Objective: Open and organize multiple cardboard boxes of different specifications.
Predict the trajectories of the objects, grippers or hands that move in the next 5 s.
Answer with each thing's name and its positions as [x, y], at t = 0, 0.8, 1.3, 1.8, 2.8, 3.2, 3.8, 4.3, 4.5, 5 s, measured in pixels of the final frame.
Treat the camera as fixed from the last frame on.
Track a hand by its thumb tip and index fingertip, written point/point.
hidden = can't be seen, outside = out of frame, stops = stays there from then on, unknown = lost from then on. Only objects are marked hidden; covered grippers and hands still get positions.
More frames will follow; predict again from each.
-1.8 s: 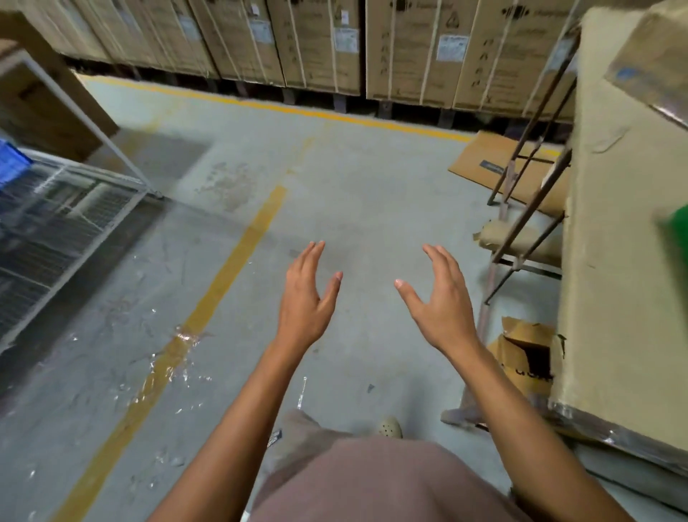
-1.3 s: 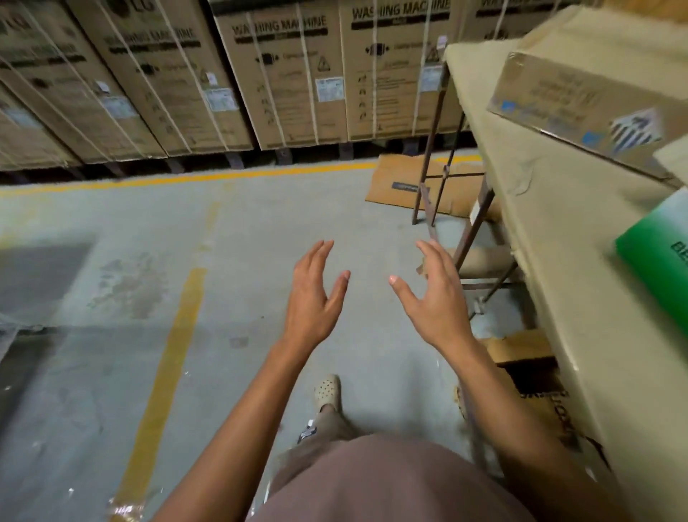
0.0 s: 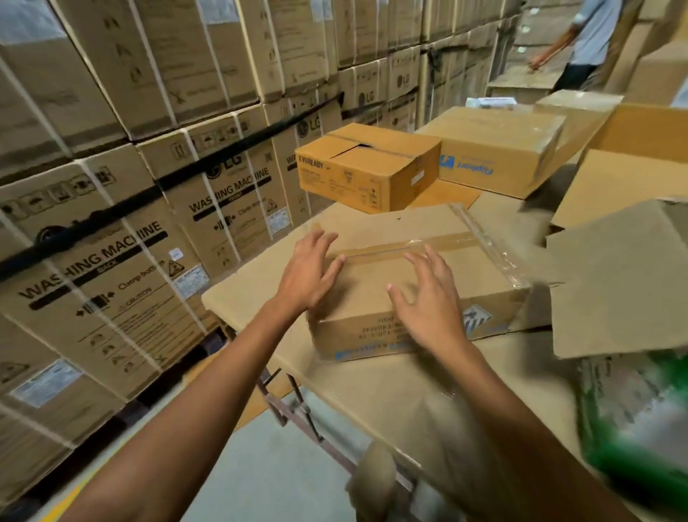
brown taped Flipkart box with hazard label: [414, 280] [384, 283] [396, 296] [400, 294] [353, 257] [362, 262] [385, 277] [379, 288] [380, 289] [398, 292]
left hand: [341, 256]/[334, 236] [345, 233]/[341, 227] [341, 260]/[333, 252] [338, 258]/[341, 255] [349, 177]/[357, 188] [357, 193]/[361, 200] [340, 239]/[357, 248] [339, 235]/[344, 243] [351, 244]/[353, 241] [369, 249]/[367, 255]
right hand: [389, 282]/[406, 252] [398, 286]/[416, 279] [439, 354]/[427, 355] [469, 295]/[431, 308] [377, 213]/[381, 212] [376, 202]/[384, 204] [373, 223]/[379, 218] [395, 270]/[416, 283] [390, 271]/[411, 283] [414, 274]/[436, 290]

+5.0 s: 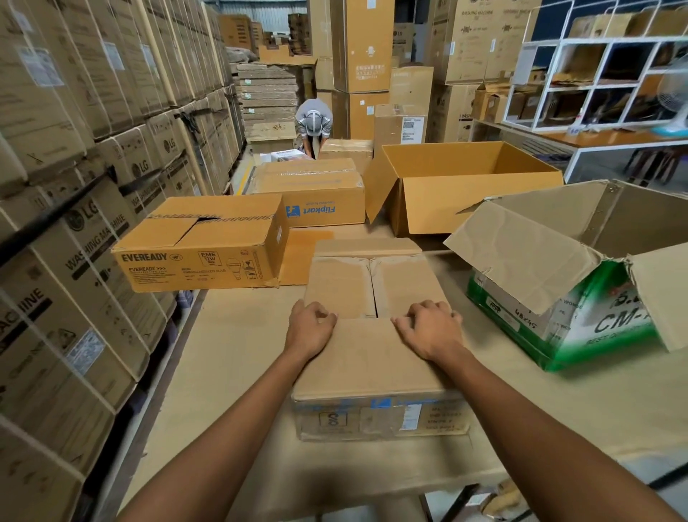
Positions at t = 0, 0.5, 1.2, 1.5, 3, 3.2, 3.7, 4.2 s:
brown taped Flipkart box with hazard label: [376, 339] [392, 359] [463, 433] [472, 439] [401, 393] [396, 384] [388, 377] [402, 389]
left hand: [335, 315]/[330, 322] [364, 309]/[328, 296] outside/[408, 459] outside/[431, 505] [439, 371]/[392, 364] [379, 339]/[346, 331] [319, 365]/[299, 325] [317, 364]/[297, 330]
right hand: [398, 314]/[411, 318] [414, 307]/[427, 293] [509, 500]/[511, 502] outside/[509, 498] [414, 365]/[441, 352] [406, 365]/[442, 336] [395, 368]/[441, 333] [486, 272]/[481, 261]

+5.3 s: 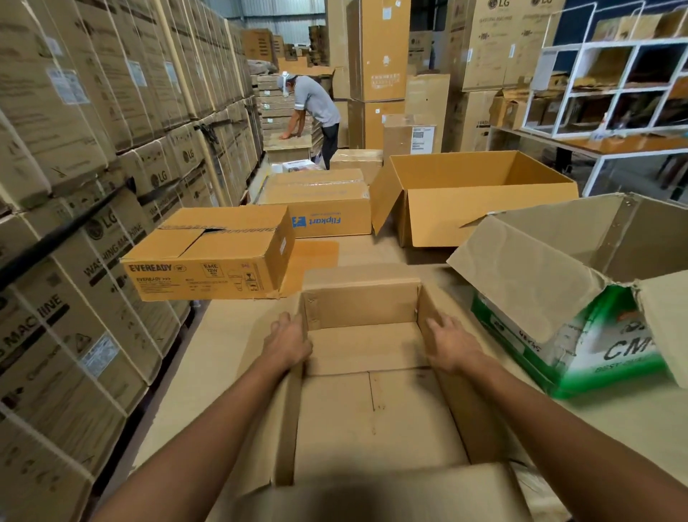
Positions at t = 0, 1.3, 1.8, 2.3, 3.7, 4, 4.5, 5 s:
brown taped Flipkart box with hazard label: [378, 393] [372, 400] [360, 383] [160, 205] stops
left hand: [308, 341]/[298, 319] [310, 433]/[274, 404] [315, 458]/[287, 443] outside outside [40, 375]/[50, 352] [108, 273]/[119, 255] [198, 220]/[207, 210]
right hand: [423, 355]/[425, 316] [439, 435]/[450, 400] [438, 488]/[455, 435] outside [3, 473]/[48, 426] [62, 389]/[96, 358] [118, 289]/[148, 276] [181, 247]/[208, 248]

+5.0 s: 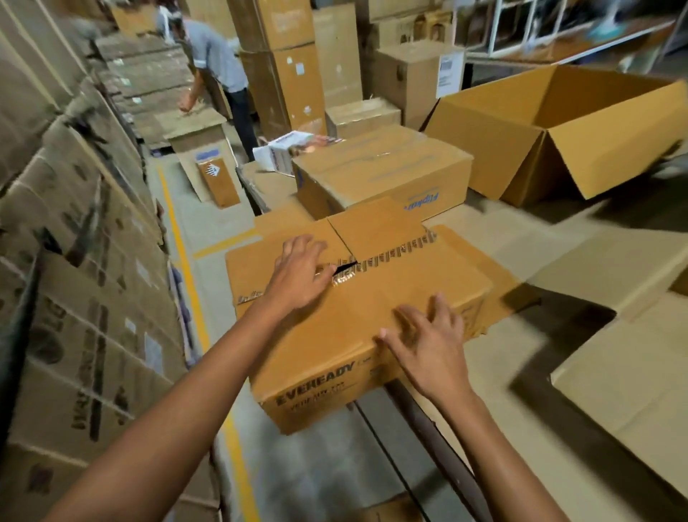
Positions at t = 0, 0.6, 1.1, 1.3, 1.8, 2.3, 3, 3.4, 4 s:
orange Eveready box: [355, 307] [356, 305] [356, 294] [359, 278] [384, 227] [420, 135] [457, 109] [462, 136] [458, 132]
left hand: [331, 264]/[323, 242] [353, 235]/[341, 221] [338, 224]/[343, 215] [341, 207]/[344, 201] [357, 142]/[362, 138] [351, 19]/[363, 28] [344, 75]/[376, 86] [378, 91]/[389, 118] [365, 72]/[387, 92]
right hand: [383, 326]/[398, 306] [406, 310]/[432, 287] [430, 305]/[477, 278] [435, 281]/[487, 251] [471, 198]/[524, 175] [514, 65]/[555, 34] [546, 142]/[556, 126] [575, 108]/[558, 152] [577, 125]/[535, 147]

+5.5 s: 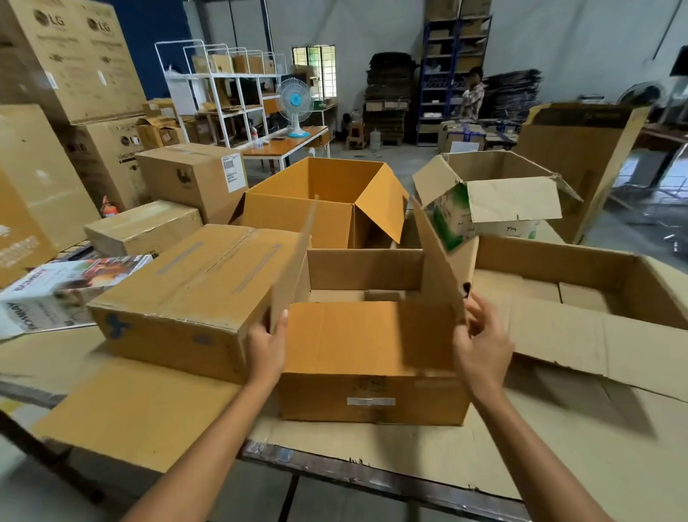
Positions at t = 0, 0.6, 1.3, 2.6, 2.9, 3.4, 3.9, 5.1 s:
orange Eveready box: [371, 334] [372, 328] [354, 331] [350, 303] [361, 308] [365, 327] [369, 337] [385, 301]
left hand: [289, 311]/[286, 313] [276, 304]/[255, 270] [436, 293]/[421, 278] [423, 240]/[417, 221] [447, 324]/[446, 323] [422, 444]/[418, 365] [345, 340]/[327, 342] [319, 274]/[313, 271]
right hand: [460, 322]/[472, 291] [500, 293]/[509, 255] [536, 320]/[543, 304] [450, 310]/[449, 308] [456, 323]/[445, 323] [419, 374]/[424, 345] [429, 374]/[438, 357] [401, 337]/[407, 324]

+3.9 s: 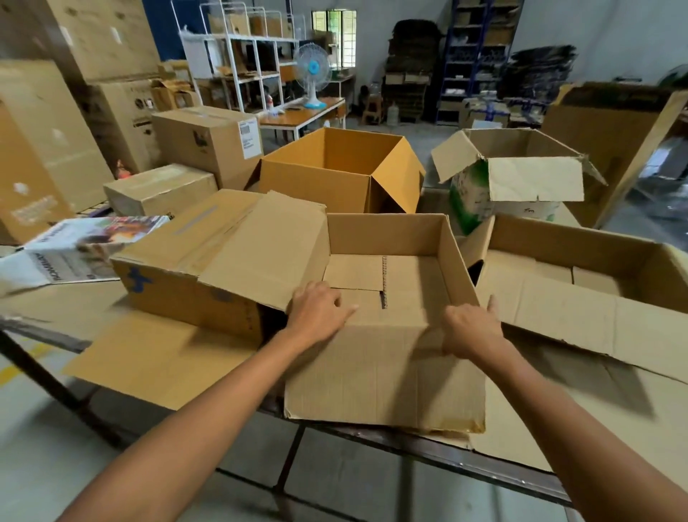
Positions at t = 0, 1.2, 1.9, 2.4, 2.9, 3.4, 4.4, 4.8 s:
orange Eveready box: [378, 307] [398, 272] [391, 293] [389, 302] stops
tan Flipkart box with grey stripes: [188, 264] [188, 264] [188, 264] [188, 264] [188, 264] [188, 264] [188, 264] [151, 226]
left hand: [358, 304]/[339, 306] [336, 237]/[330, 236] [298, 292]/[302, 299] [309, 303]/[294, 283] [245, 446]/[226, 416] [158, 453]/[150, 426] [197, 262]/[198, 248] [207, 281]/[212, 256]
right hand: [438, 341]/[448, 326] [413, 305]/[420, 292] [384, 322]/[383, 316] [373, 347]/[384, 305] [322, 459]/[337, 405] [222, 454]/[248, 410] [250, 270]/[265, 266] [267, 308]/[260, 307]

